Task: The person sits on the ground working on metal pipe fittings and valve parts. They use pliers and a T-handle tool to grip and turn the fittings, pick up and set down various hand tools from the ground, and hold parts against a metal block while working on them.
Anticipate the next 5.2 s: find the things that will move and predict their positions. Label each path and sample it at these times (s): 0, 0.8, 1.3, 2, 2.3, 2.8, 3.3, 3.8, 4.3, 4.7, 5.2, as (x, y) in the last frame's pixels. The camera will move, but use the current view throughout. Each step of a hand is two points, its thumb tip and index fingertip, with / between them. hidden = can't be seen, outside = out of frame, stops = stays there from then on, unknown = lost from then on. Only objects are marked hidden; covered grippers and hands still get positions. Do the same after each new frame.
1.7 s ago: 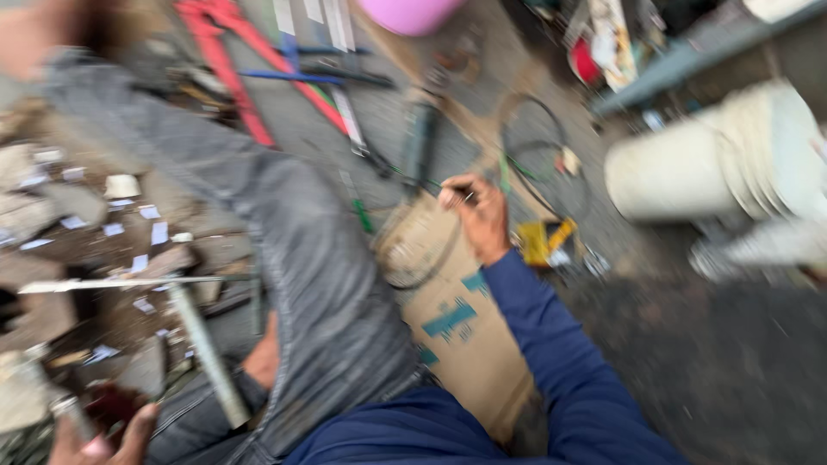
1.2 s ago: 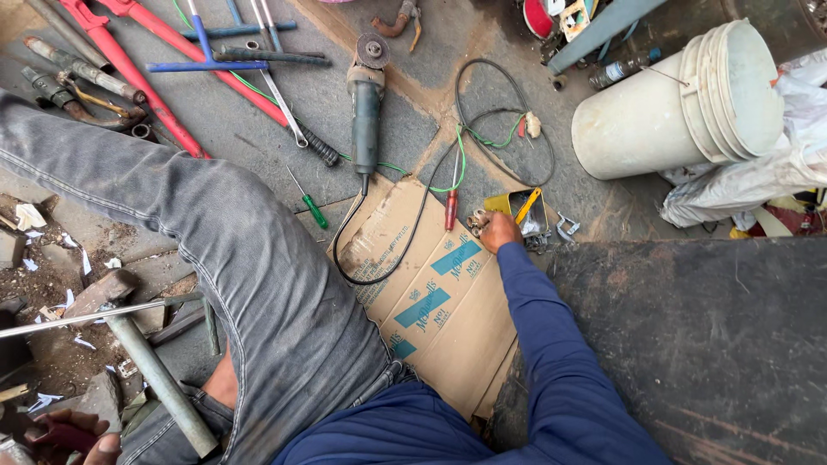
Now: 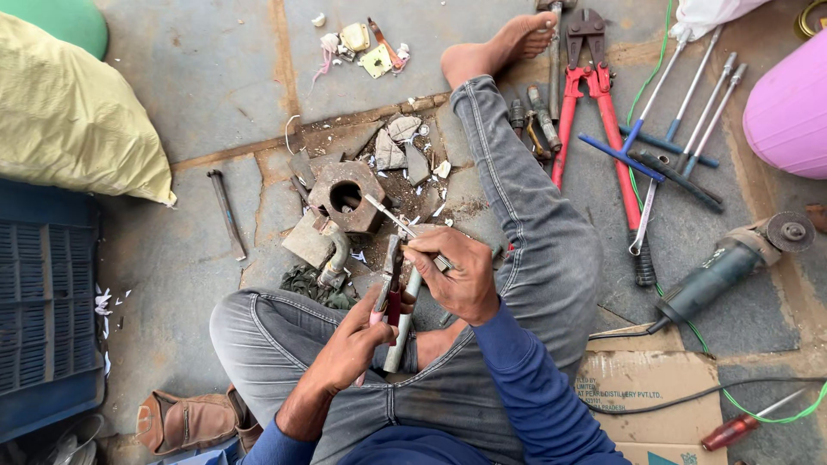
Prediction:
red-handled pliers: (392, 284) (362, 274) (368, 272) (357, 272) (338, 282) (379, 288) (382, 290) (369, 294) (369, 295) (372, 298) (358, 309)
small brass valve part: (406, 245) (429, 235) (434, 242) (381, 283) (357, 297) (341, 279) (323, 261) (332, 259) (339, 258) hidden hidden
left hand: (390, 332)/(405, 296) (364, 314)/(367, 282) (374, 307)/(387, 277) (384, 289)/(384, 282) (348, 287)/(361, 289) (391, 303)/(393, 304) (329, 263)/(326, 249) (338, 264)/(327, 251) (340, 261)/(318, 241) (364, 302)/(389, 295) (346, 303)/(387, 299)
right hand: (407, 255)/(415, 245) (437, 242)/(441, 226) (433, 249)/(434, 231) (379, 301)/(382, 275) (369, 313)/(377, 275) (379, 337)/(371, 329) (391, 318)/(371, 299) (386, 327)/(365, 305) (380, 319)/(365, 307) (369, 325)/(364, 323) (368, 333)/(357, 333)

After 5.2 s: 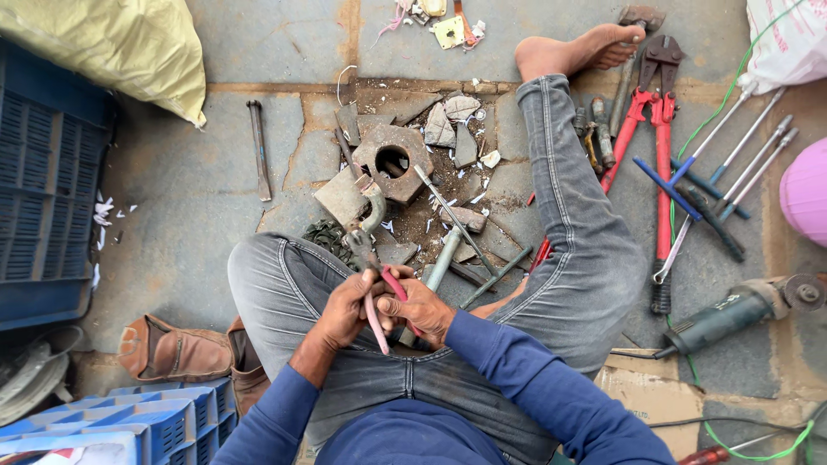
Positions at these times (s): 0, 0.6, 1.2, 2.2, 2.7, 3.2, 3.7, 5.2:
red-handled pliers: (373, 276) (341, 222) (372, 216) (401, 226) (394, 219) (397, 220) (409, 225) (407, 229)
hammer with metal pipe handle: (439, 269) (439, 269) (439, 269) (439, 269) (465, 255) (460, 241) (415, 195) (437, 213)
curved metal pipe fitting: (375, 209) (385, 206) (494, 132) (502, 131) stops
T-handle wrench with dark green grip: (464, 231) (464, 231) (464, 231) (464, 231) (464, 209) (478, 196) stops
left hand: (365, 267)/(402, 272) (347, 217)/(358, 207) (373, 216)/(382, 222) (406, 221)/(420, 236) (405, 217)/(415, 228) (415, 227)/(416, 232) (430, 239)/(427, 240) (427, 241)/(425, 243)
right hand: (382, 302)/(366, 299) (374, 218)/(396, 209) (483, 135)/(510, 127) (465, 273)/(484, 284) (464, 239)/(463, 242) (456, 260)/(461, 249) (441, 226)/(438, 183) (446, 239)/(452, 201)

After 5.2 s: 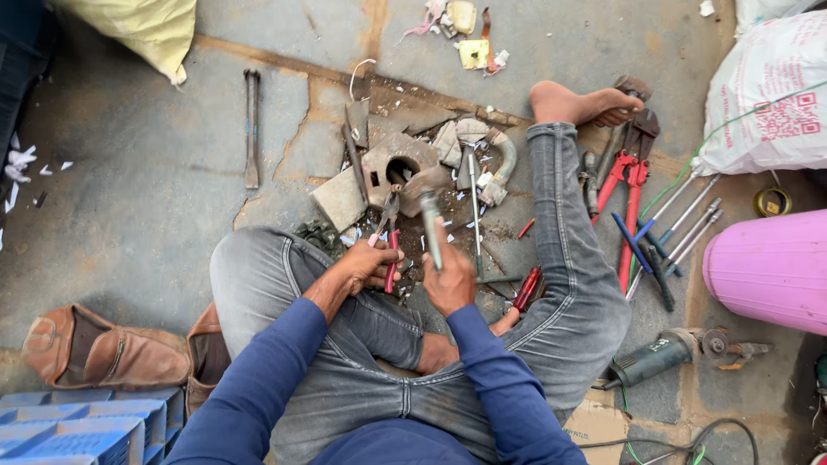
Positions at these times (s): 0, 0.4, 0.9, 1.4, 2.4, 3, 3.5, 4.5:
red-handled pliers: (388, 235) (385, 234) (387, 225) (403, 233) (404, 231) (386, 224) (393, 226) (432, 247)
hammer with metal pipe handle: (432, 230) (426, 231) (440, 249) (430, 262) stops
small brass valve part: hidden hidden hidden hidden (462, 226) (408, 257) (408, 261) (455, 218)
left hand: (407, 251)/(402, 252) (404, 250)/(400, 250) (399, 246)/(399, 241) (398, 257)/(402, 228) (392, 259)/(406, 227) (410, 252)/(403, 231) (412, 258)/(406, 242) (449, 279)/(445, 276)
right hand: (427, 253)/(440, 217) (422, 256)/(430, 215) (421, 242)/(427, 248) (421, 252)/(439, 260) (458, 227)/(468, 221) (402, 262)/(406, 251) (409, 268)/(413, 260) (449, 214)/(453, 206)

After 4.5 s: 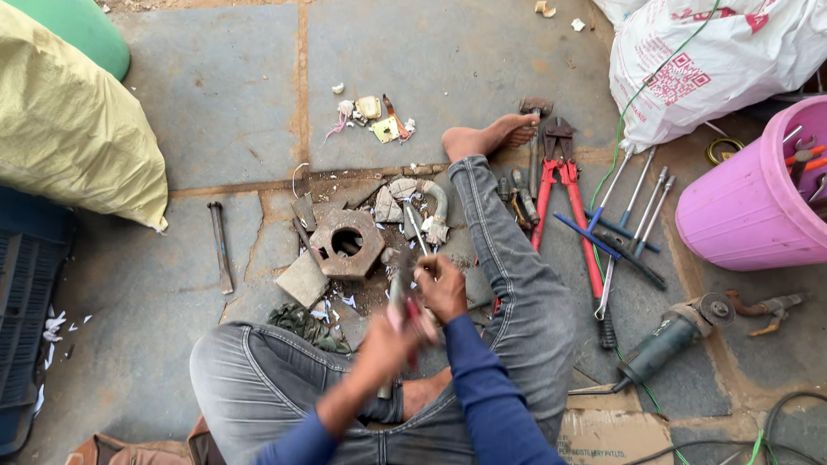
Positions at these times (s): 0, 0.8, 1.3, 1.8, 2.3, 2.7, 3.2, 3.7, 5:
red-handled pliers: (402, 300) (517, 397) (330, 282) (317, 278) (328, 284) (326, 285) (324, 279) (330, 278) (319, 275)
small brass valve part: (421, 267) (490, 161) (476, 212) (409, 239) (392, 237) (398, 237) (357, 292) stops
left hand: (426, 325)/(423, 324) (523, 426)/(533, 424) (351, 302)/(348, 288) (343, 289)/(336, 279) (351, 293)/(345, 289) (347, 294)/(341, 287) (350, 289)/(342, 276) (357, 293)/(349, 275) (352, 293)/(340, 276)
right hand: (414, 266)/(417, 257) (485, 139)/(478, 135) (476, 219)/(469, 208) (414, 240)/(414, 231) (389, 226)/(386, 223) (390, 229)/(393, 227) (361, 296)/(366, 290) (357, 298)/(352, 286) (356, 293)/(354, 277)

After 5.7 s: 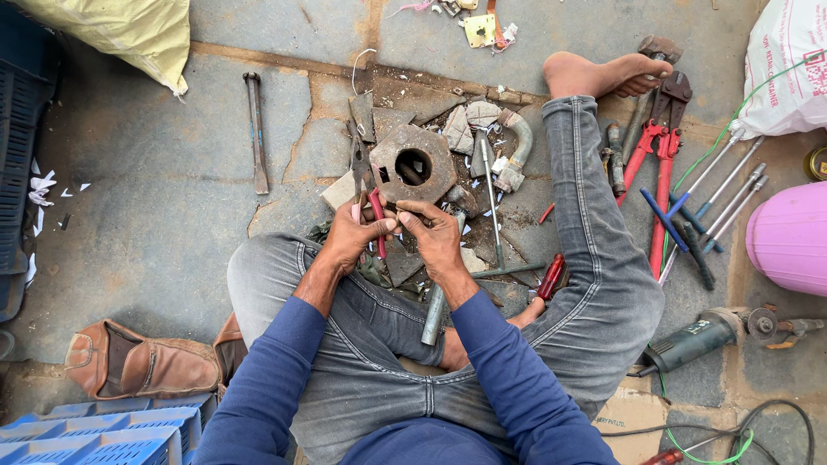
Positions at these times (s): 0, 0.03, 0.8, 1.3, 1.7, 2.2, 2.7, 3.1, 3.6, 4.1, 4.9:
right hand: (397, 212)/(396, 198) (396, 211)/(395, 197) (390, 211)/(389, 206) (393, 213)/(390, 205) (388, 208)/(388, 205) (400, 200)/(389, 203) (396, 207)/(392, 202) (389, 214)/(391, 214) (407, 209)/(406, 197) (394, 208)/(392, 203) (394, 208)/(395, 209)

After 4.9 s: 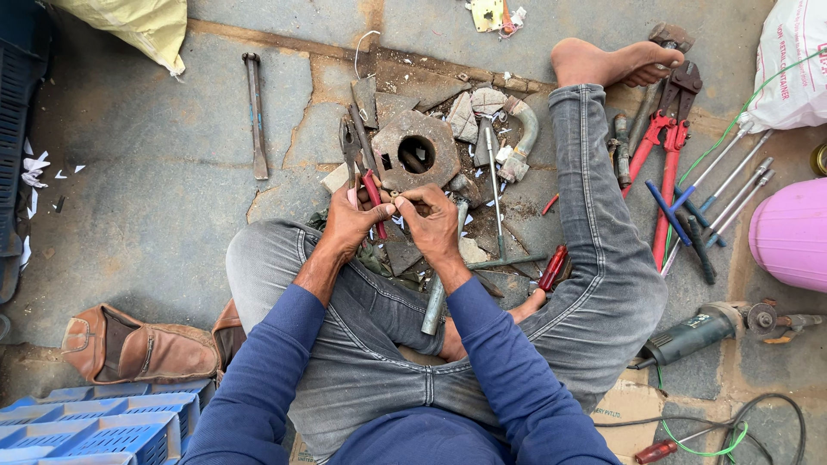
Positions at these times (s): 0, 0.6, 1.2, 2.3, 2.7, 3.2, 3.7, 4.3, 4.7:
red-handled pliers: (360, 174) (358, 174) (357, 174) (362, 179) (364, 178) (372, 182) (398, 195) (406, 205) (405, 207)
small brass valve part: (393, 198) (392, 197) (393, 201) (397, 198) (400, 199) (411, 201) (435, 189) (431, 165) (434, 164)
left hand: (396, 204)/(382, 182) (395, 203)/(380, 181) (390, 197)/(381, 180) (389, 197)/(384, 186) (392, 201)/(385, 185) (387, 194)/(392, 186) (399, 218)/(403, 204) (403, 230)/(407, 217) (405, 225)/(408, 217)
right hand: (395, 196)/(396, 197) (393, 193)/(398, 191) (407, 193)/(400, 206) (403, 195)/(396, 183) (398, 201)/(399, 184) (411, 196)/(410, 182) (434, 185)/(438, 176) (433, 168)/(437, 157) (432, 168)/(439, 156)

